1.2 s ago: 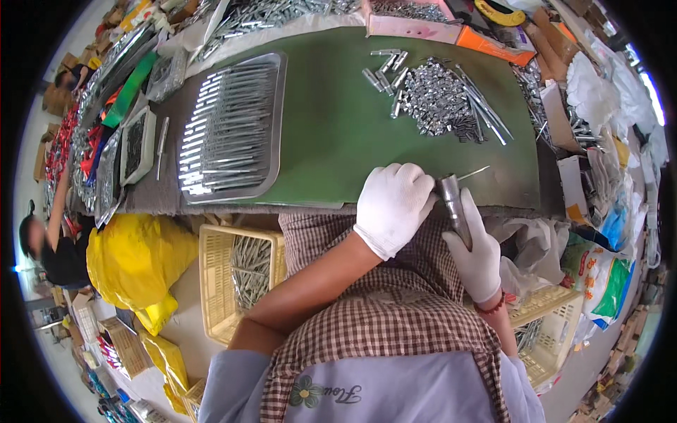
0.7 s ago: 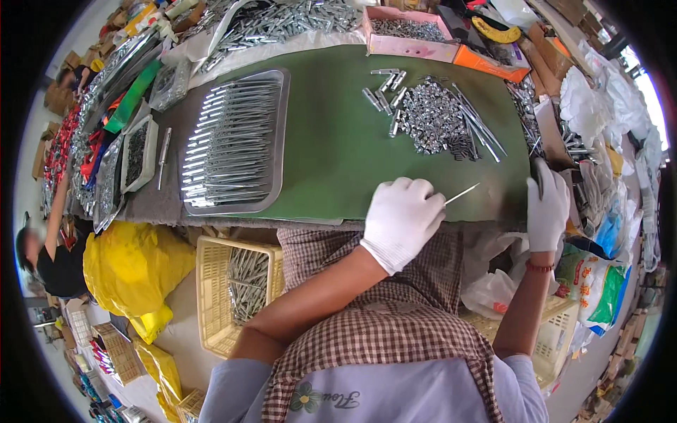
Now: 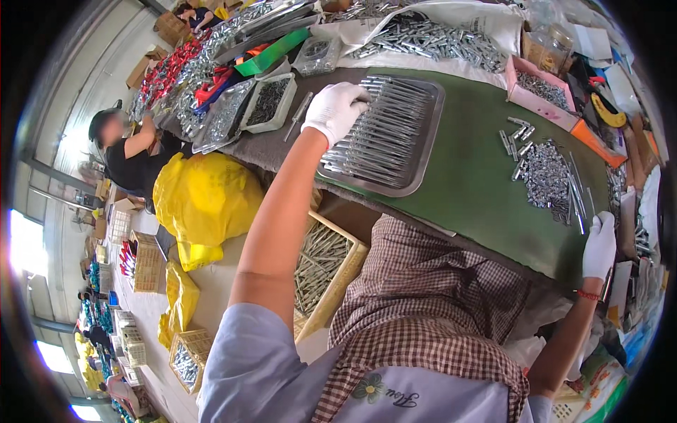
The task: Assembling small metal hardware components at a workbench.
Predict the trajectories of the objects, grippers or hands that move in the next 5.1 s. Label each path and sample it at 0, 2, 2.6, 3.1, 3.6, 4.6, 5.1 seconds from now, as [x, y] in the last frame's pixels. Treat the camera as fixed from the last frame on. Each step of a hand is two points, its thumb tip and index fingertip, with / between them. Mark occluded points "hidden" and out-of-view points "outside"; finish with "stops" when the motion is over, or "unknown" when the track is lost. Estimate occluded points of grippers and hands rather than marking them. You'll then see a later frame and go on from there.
thick steel socket tool: [607, 283] [607, 283] [607, 283] [607, 283] [607, 283] [553, 272] [563, 278]
thin metal rod assembly: [591, 201] [535, 255] [541, 256] [532, 251] [526, 252] [539, 253] [541, 254]
left hand: [365, 105]/[364, 101] [516, 255]/[521, 248] stops
right hand: [598, 219]/[601, 217] [551, 260]/[554, 254] [566, 225]/[568, 225] [541, 255]/[541, 247] [532, 259]/[535, 254] [540, 296]/[565, 265] [533, 297]/[566, 267]

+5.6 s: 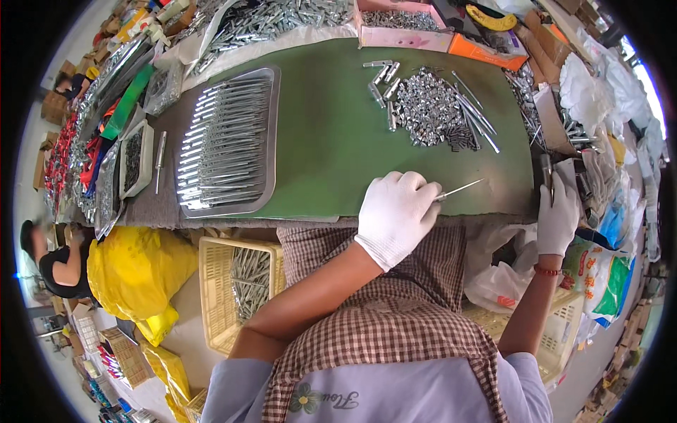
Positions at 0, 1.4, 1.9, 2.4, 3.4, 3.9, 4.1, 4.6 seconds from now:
thin metal rod assembly: [467, 89] [486, 168] [478, 169] [467, 178] [451, 197] [454, 197] [451, 197] [440, 201]
left hand: [433, 204]/[432, 194] [213, 92]/[198, 93] [253, 85]/[238, 78] [369, 63]/[361, 58] [426, 207]/[430, 198] stops
right hand: [546, 185]/[556, 169] [503, 183]/[498, 172] [492, 184]/[489, 172] [478, 186]/[478, 176] [470, 197]/[469, 191] [459, 153]/[461, 150] [462, 162]/[462, 156] [453, 198]/[450, 192]

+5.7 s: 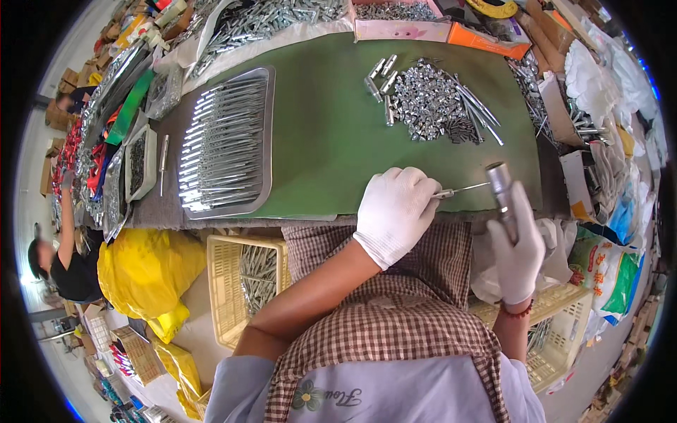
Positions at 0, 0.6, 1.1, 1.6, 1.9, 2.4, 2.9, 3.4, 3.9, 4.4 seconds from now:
thick steel socket tool: [502, 196] hidden hidden [551, 177] stops
thin metal rod assembly: [461, 189] [465, 188] [470, 186] [219, 94] hidden hidden hidden hidden hidden hidden
thin metal rod assembly: hidden hidden hidden [491, 137] [504, 146] [510, 161] stops
small wiping rag: hidden hidden hidden hidden hidden hidden [396, 190] [473, 165] [383, 180] [496, 191]
left hand: [430, 200]/[432, 192] [431, 201]/[437, 190] [444, 200]/[439, 196] [214, 101]/[215, 98] [214, 108]/[215, 105] [306, 179]/[314, 160] [353, 175]/[357, 161] [357, 175]/[359, 162] [320, 163]/[328, 148] [328, 165]/[335, 151]
right hand: [495, 221]/[516, 182] [496, 103]/[497, 103] [512, 143]/[511, 135] [514, 154]/[514, 145] [516, 160]/[517, 152] [588, 167]/[600, 163] [430, 205]/[418, 189] [498, 186]/[485, 171] [411, 200]/[399, 182] [507, 215]/[504, 196]

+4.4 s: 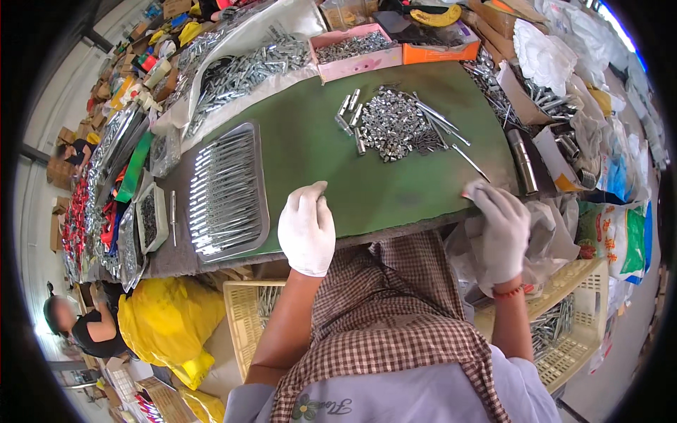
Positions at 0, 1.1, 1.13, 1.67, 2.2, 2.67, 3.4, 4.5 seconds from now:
thin metal rod assembly: [471, 163] [471, 156] [469, 155] [448, 194] [432, 198] stops
short chrome sleeve: [360, 141] [361, 137] [360, 137] [388, 167] [419, 204] stops
left hand: [317, 199]/[321, 187] [360, 151]/[349, 148] [358, 151]/[348, 148] [420, 206]/[422, 194] [412, 213]/[412, 205] stops
right hand: [488, 209]/[480, 193] [487, 165]/[491, 163] [488, 164]/[491, 162] [469, 191]/[468, 184] [462, 196]/[459, 191] [458, 184]/[456, 179] [462, 153]/[463, 150] [464, 159]/[466, 158]

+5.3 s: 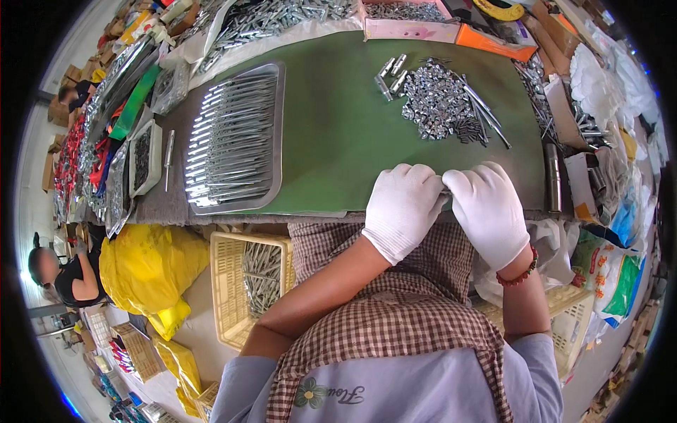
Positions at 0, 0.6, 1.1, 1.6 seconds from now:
thick steel socket tool: [552, 178] [552, 178] [547, 179] [484, 204]
thin metal rod assembly: [445, 192] [449, 191] [453, 189] [458, 186]
right hand: [457, 191]/[454, 183] [456, 192]/[455, 186] [534, 198]/[554, 166] [473, 225]/[501, 183]

